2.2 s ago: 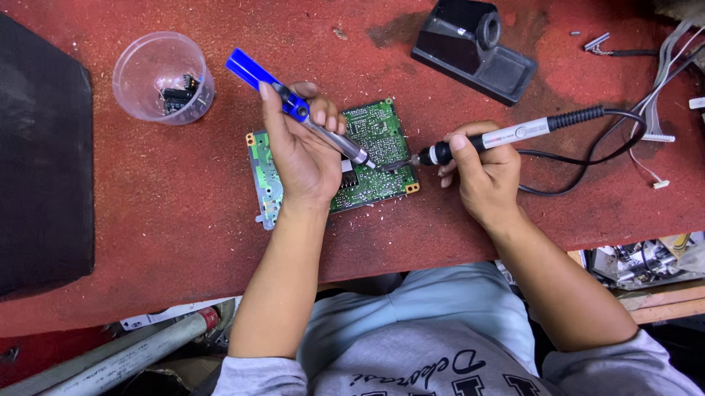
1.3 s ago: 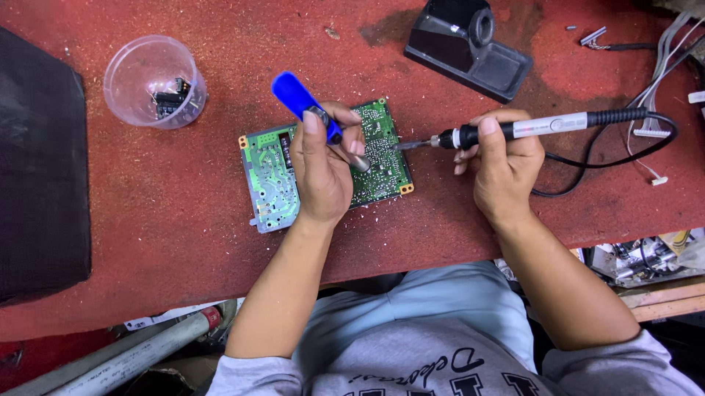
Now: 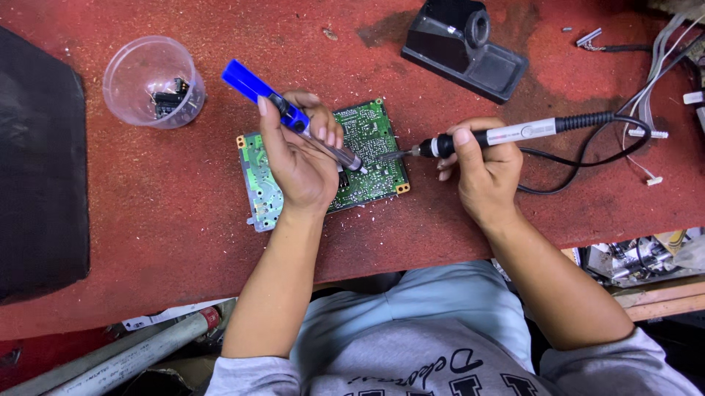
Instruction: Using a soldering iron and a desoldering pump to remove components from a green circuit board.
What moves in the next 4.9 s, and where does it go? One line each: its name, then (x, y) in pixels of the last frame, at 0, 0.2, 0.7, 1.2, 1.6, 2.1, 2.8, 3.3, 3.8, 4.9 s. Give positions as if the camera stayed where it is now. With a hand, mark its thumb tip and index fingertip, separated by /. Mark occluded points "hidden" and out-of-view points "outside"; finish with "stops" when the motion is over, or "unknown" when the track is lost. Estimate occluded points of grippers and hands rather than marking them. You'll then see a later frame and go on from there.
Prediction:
blue and silver desoldering pump: (297, 121) (308, 122) (339, 119) (296, 117) (269, 113) (262, 113) (259, 114) (260, 113) (262, 114) (261, 138)
white and black soldering iron: (492, 136) (493, 135) (497, 135) (486, 140) (479, 143) (481, 140) (480, 137) (480, 139) (481, 137) (502, 130)
left hand: (258, 103)/(312, 98) (273, 105)/(327, 103) (357, 122)/(372, 103) (301, 111)/(301, 78) (250, 95)/(263, 71) (242, 97)/(256, 70) (237, 95)/(253, 70) (238, 98)/(256, 73) (241, 98)/(259, 73) (232, 115)/(212, 62)
right hand: (461, 131)/(453, 134) (463, 129)/(454, 132) (465, 129)/(456, 132) (449, 139)/(448, 138) (441, 143)/(438, 144) (445, 138)/(443, 138) (449, 137)/(446, 139) (446, 138)/(441, 140) (449, 136)/(444, 139) (469, 124)/(463, 129)

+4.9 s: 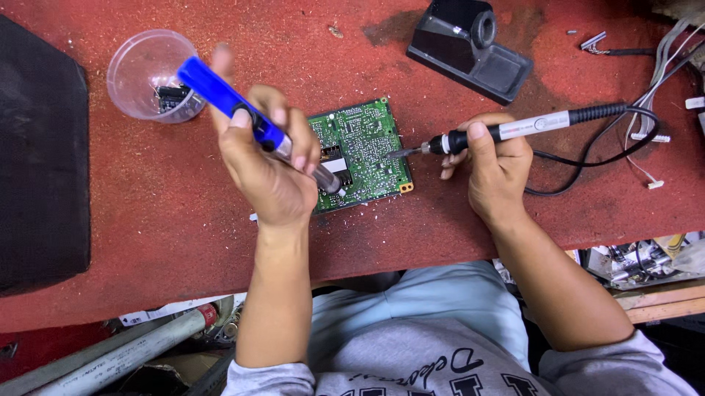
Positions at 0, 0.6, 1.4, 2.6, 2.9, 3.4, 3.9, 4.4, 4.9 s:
blue and silver desoldering pump: (269, 134) (274, 121) (298, 122) (252, 116) (246, 116) (250, 116) (264, 118) (250, 137) (287, 143)
white and black soldering iron: (507, 131) (483, 139) (499, 135) (483, 140) (482, 140) (477, 139) (477, 138) (477, 137) (495, 134)
left hand: (241, 111)/(221, 56) (235, 104)/(255, 65) (269, 111)/(287, 73) (241, 95)/(216, 64) (231, 96)/(209, 65) (232, 96)/(210, 65) (253, 95)/(228, 64) (167, 127)/(248, 128) (211, 127)/(296, 147)
right hand: (475, 125)/(468, 130) (448, 138)/(444, 141) (468, 130)/(462, 133) (449, 140)/(445, 142) (449, 137)/(444, 144) (444, 139)/(440, 142) (444, 137)/(441, 139) (445, 137)/(439, 140) (453, 130)/(443, 133)

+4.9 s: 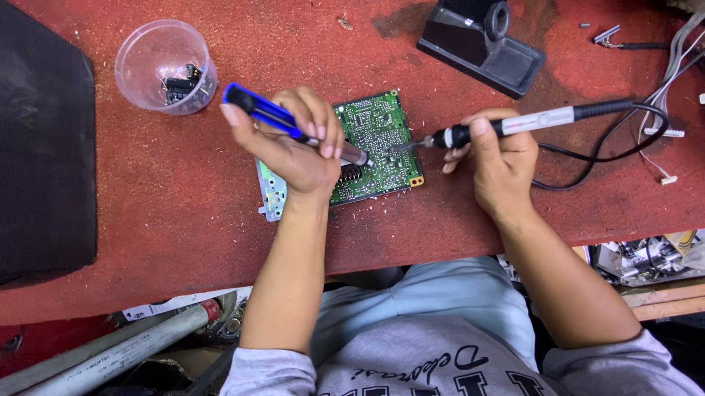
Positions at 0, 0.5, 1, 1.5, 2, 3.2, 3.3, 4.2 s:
blue and silver desoldering pump: (300, 132) (269, 129) (280, 120) (288, 118) (294, 120) (295, 105) (263, 104) (236, 111)
white and black soldering iron: (510, 125) (520, 125) (488, 133) (488, 132) (488, 132) (496, 131) (484, 135) (486, 131)
left hand: (224, 115)/(308, 136) (227, 107)/(230, 48) (246, 100)/(231, 52) (259, 99)/(247, 53) (266, 96)/(254, 52) (291, 86)/(266, 65) (250, 83)/(223, 58) (216, 91)/(195, 65)
right hand: (466, 121)/(456, 124) (485, 120)/(478, 123) (453, 136)/(448, 137) (454, 134)/(449, 134) (454, 134)/(450, 136) (462, 131)/(456, 130) (449, 137)/(446, 134) (453, 134)/(446, 134)

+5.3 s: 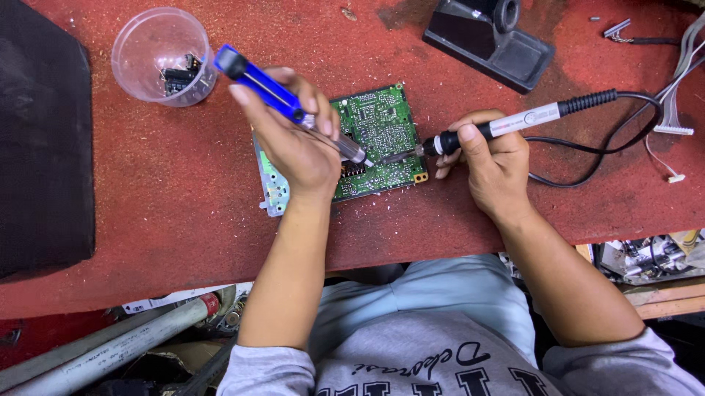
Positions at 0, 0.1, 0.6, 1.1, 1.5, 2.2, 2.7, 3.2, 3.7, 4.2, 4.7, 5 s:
blue and silver desoldering pump: (300, 113) (310, 115) (260, 116) (257, 128) (257, 123) (280, 96) (309, 101) (340, 102) (320, 109) (252, 102) (254, 101) (271, 101)
white and black soldering iron: (498, 128) (499, 128) (495, 130) (499, 129) (500, 128) (494, 129) (496, 128) (518, 121) (508, 126) (493, 127) (491, 81) (469, 83)
left hand: (236, 96)/(291, 77) (256, 95)/(306, 79) (187, 100)/(236, 72) (167, 97)/(255, 118) (208, 90)/(216, 45) (253, 75)/(263, 49) (290, 80)/(298, 48) (358, 94)/(354, 72) (330, 99)/(289, 51) (238, 79)/(218, 47) (240, 77)/(226, 48) (260, 79)/(243, 49)
right hand: (465, 127)/(456, 130) (464, 128)/(458, 129) (459, 132)/(454, 130) (465, 129)/(457, 129) (466, 129)/(459, 128) (460, 132)/(454, 131) (461, 130)/(455, 131) (479, 119)/(466, 119) (473, 123)/(465, 125) (457, 128)/(451, 127) (488, 59)/(470, 87) (451, 73)/(440, 98)

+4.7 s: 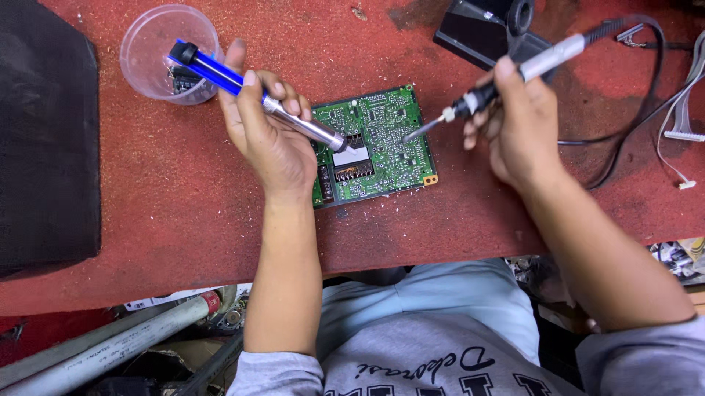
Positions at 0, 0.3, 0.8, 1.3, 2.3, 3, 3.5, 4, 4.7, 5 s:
blue and silver desoldering pump: (264, 101) (282, 101) (286, 100) (285, 101) (285, 102) (284, 102) (286, 103) (268, 106) (251, 155) (255, 152)
white and black soldering iron: (504, 84) (481, 86) (482, 85) (480, 85) (479, 85) (478, 84) (478, 83) (479, 109) (477, 147) (475, 148)
left hand: (252, 77)/(237, 47) (272, 79)/(254, 48) (277, 79)/(260, 49) (277, 80)/(260, 49) (278, 80)/(261, 50) (274, 79)/(258, 50) (277, 81)/(259, 49) (256, 84)/(237, 53) (240, 137)/(211, 107) (245, 134)/(220, 102)
right hand: (502, 62)/(482, 90) (463, 75)/(451, 101) (460, 78)/(450, 98) (461, 76)/(450, 97) (459, 76)/(449, 98) (460, 76)/(449, 97) (458, 74)/(448, 96) (455, 108)/(440, 120) (451, 147)/(439, 150) (448, 149)/(437, 151)

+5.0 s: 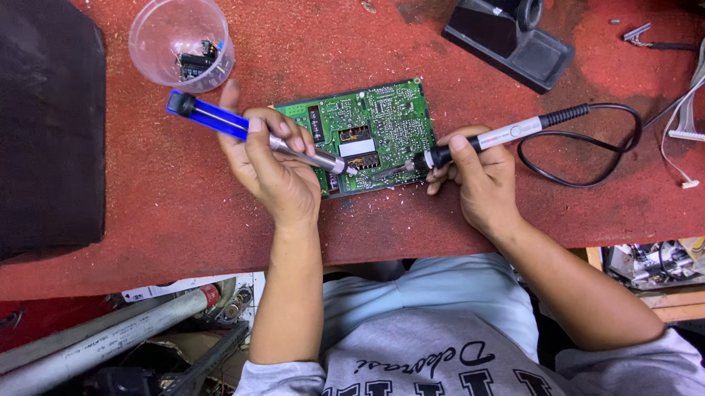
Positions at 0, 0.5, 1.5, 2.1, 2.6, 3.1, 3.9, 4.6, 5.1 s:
blue and silver desoldering pump: (264, 139) (257, 158) (268, 139) (286, 135) (316, 128) (278, 131) (290, 169) (292, 170) (272, 174)
white and black soldering iron: (483, 141) (483, 136) (483, 139) (482, 138) (504, 133) (507, 132) (449, 218) (448, 222) (458, 215)
left hand: (255, 120)/(231, 88) (173, 131)/(225, 132) (220, 116)/(222, 72) (265, 117)/(244, 72) (325, 119)/(292, 72) (263, 114)/(249, 89) (263, 152)/(225, 123) (267, 154)/(227, 128) (241, 153)/(227, 145)
right hand: (456, 141)/(444, 144) (459, 136)/(446, 141) (458, 138)/(445, 143) (456, 139)/(442, 143) (481, 128)/(464, 133) (487, 125)/(466, 131) (402, 208)/(425, 187) (402, 208)/(418, 193) (419, 202)/(436, 185)

